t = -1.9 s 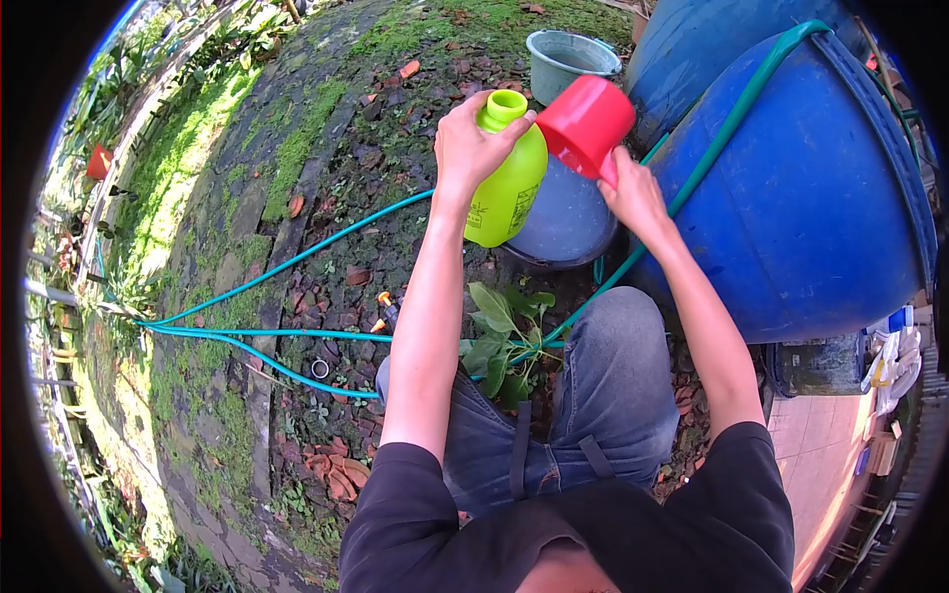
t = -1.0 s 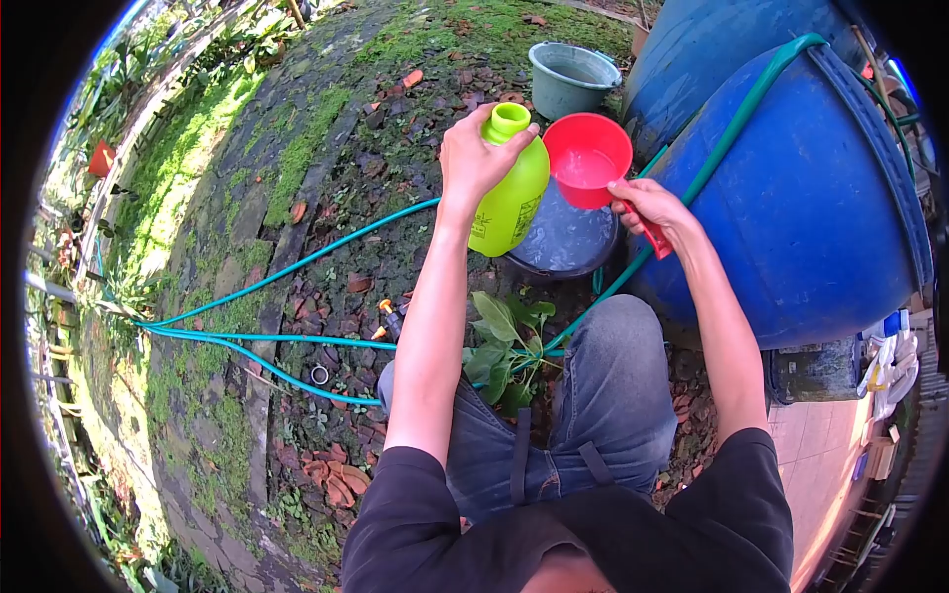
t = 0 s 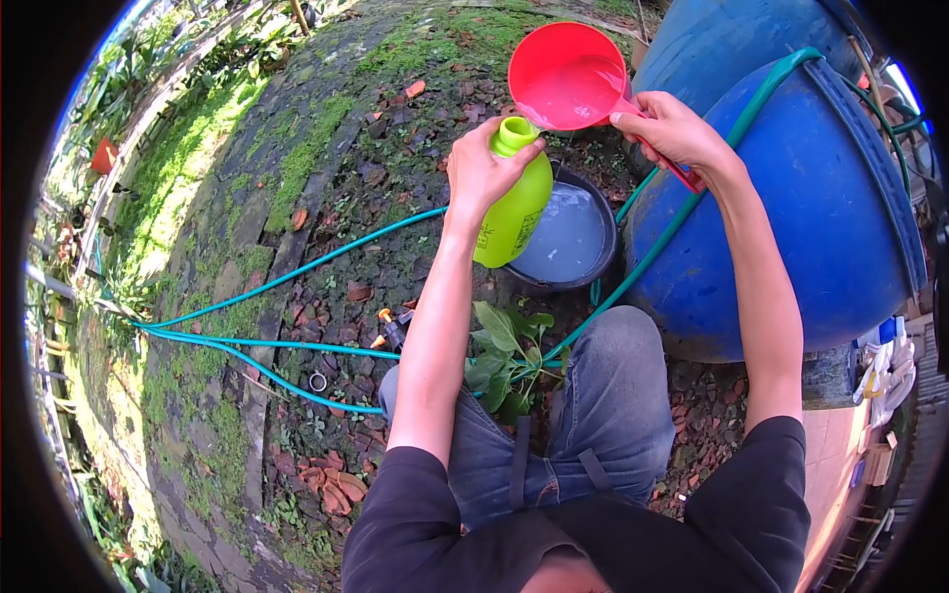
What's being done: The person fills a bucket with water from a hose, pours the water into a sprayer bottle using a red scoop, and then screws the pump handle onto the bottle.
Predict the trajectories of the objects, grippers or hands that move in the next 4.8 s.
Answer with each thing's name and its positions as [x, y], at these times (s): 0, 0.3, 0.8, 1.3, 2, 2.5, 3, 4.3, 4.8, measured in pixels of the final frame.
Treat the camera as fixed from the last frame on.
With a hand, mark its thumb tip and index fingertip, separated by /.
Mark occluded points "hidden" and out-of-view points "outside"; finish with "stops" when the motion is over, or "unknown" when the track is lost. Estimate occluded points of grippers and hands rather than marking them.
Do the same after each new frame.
red plastic scoop with handle: [574, 80] [572, 79] [570, 76] [569, 75] [571, 73] [567, 71] [563, 71] [558, 73] [587, 151]
right hand: [610, 116]/[629, 133] [609, 115]/[624, 128] [608, 114]/[624, 124] [609, 114]/[624, 121] [608, 112]/[626, 119] [604, 107]/[625, 114] [602, 111]/[628, 115] [598, 118]/[618, 103] [605, 174]/[615, 196]

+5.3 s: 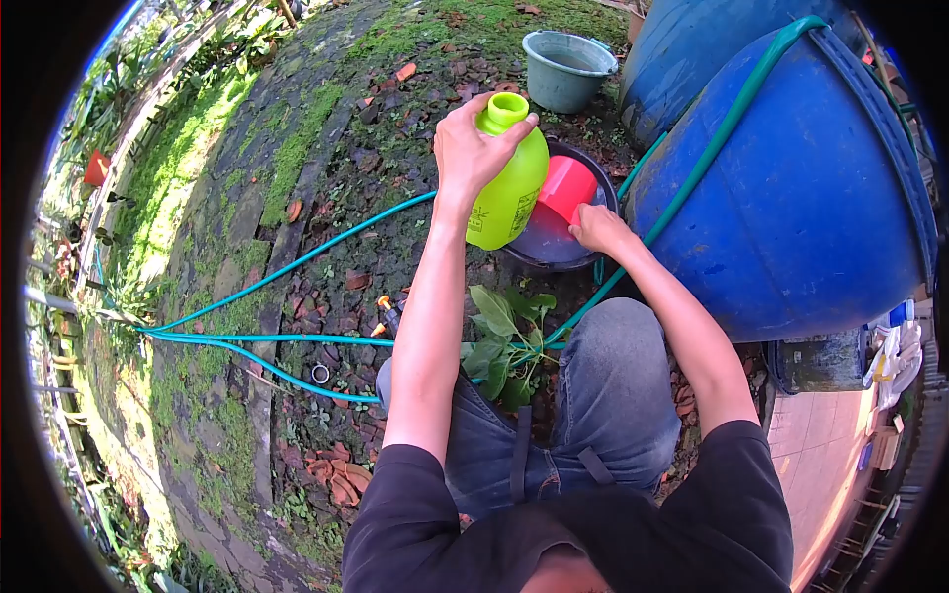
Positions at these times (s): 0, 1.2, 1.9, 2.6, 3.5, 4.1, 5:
red plastic scoop with handle: [564, 194] [581, 68] [574, 61] [574, 54] [573, 46] stops
right hand: [571, 224]/[587, 225] [621, 98]/[637, 119] [616, 93]/[640, 117] [619, 87]/[645, 111] [619, 78]/[641, 100] [621, 80]/[643, 98] [617, 76]/[640, 92]

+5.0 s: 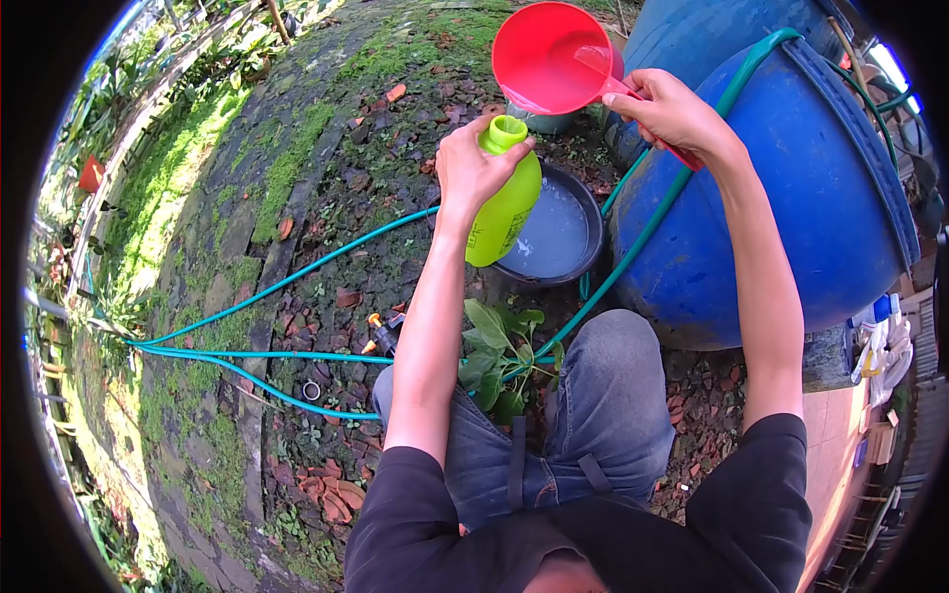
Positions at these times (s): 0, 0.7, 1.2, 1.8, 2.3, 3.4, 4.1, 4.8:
red plastic scoop with handle: [559, 64] [557, 63] [554, 61] [553, 61] [551, 63] [537, 69] [577, 133] [552, 216]
right hand: [601, 98]/[623, 112] [599, 99]/[620, 111] [596, 98]/[614, 107] [593, 98]/[614, 103] [593, 102]/[615, 103] [580, 122]/[602, 105] [589, 172]/[606, 163] [563, 237]/[578, 244]

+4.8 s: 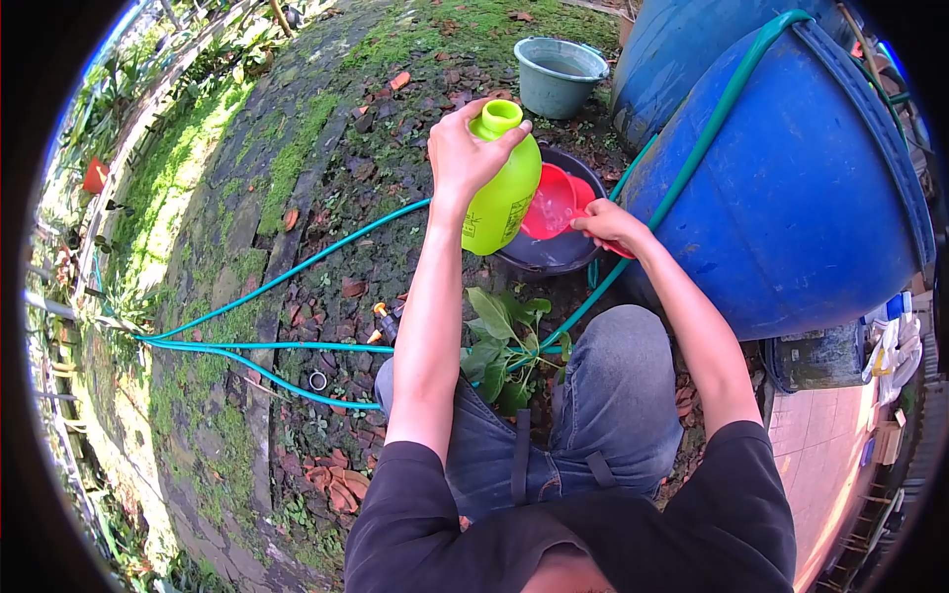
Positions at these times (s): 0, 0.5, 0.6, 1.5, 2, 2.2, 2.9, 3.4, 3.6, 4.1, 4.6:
red plastic scoop with handle: [558, 203] [586, 130] [588, 117] [556, 63] [553, 59] [553, 57] [556, 52] [559, 52] [557, 49] stops
right hand: [570, 225]/[585, 231] [610, 158]/[621, 178] [616, 143]/[630, 165] [598, 99]/[618, 116] [598, 98]/[615, 110] [598, 95]/[616, 106] [604, 91]/[623, 102] [604, 89]/[624, 99] [604, 87]/[625, 98] stops

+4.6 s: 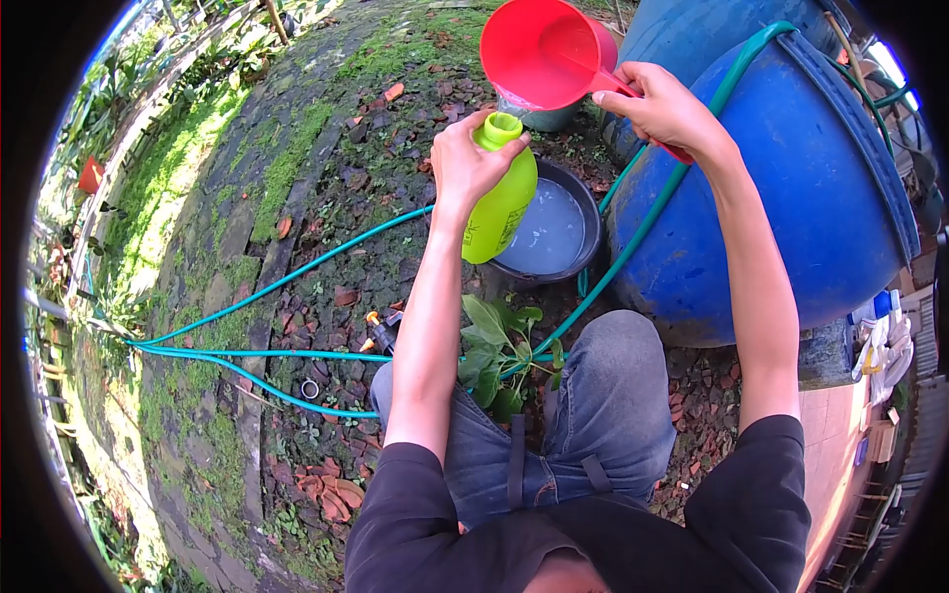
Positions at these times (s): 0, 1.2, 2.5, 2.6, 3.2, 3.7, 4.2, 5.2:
red plastic scoop with handle: [552, 58] [546, 59] [527, 62] [529, 62] [561, 176] [554, 215] [565, 174] [572, 90]
right hand: [593, 96]/[617, 104] [586, 99]/[611, 92] [576, 124]/[596, 105] [577, 124]/[597, 105] [574, 202]/[583, 219] [563, 235]/[576, 236] [578, 204]/[592, 210] [607, 123]/[619, 148]

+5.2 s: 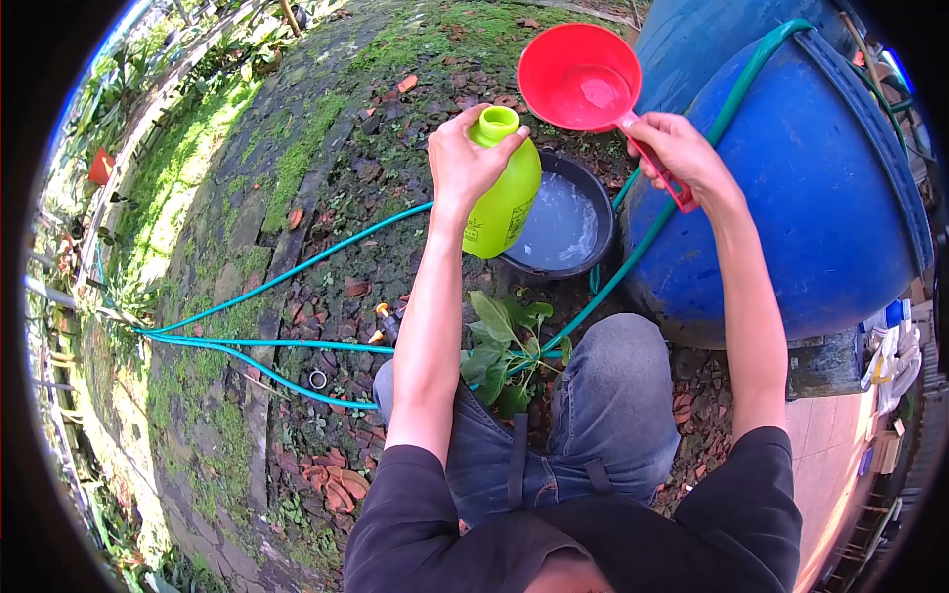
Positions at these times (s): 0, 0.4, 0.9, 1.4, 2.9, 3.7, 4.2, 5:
lime green sprayer bottle: [501, 187] [503, 186] [504, 187] [502, 186] [499, 186] [496, 185] [474, 176] [415, 266]
red plastic scoop with handle: [584, 83] [555, 62] [545, 62] [540, 60] [572, 194] [555, 239] [538, 233] [538, 233]
left hand: [524, 132]/[494, 113] [525, 132]/[498, 111] [525, 132]/[496, 109] [524, 132]/[493, 109] [521, 131]/[495, 114] [511, 130]/[484, 113] [479, 126]/[456, 105] [409, 243]/[390, 229]
right hand: [620, 118]/[632, 144] [598, 100]/[617, 121] [591, 100]/[608, 110] [586, 101]/[607, 106] [583, 229]/[593, 224] [538, 194]/[537, 205] [507, 165]/[483, 179] [447, 248]/[427, 256]

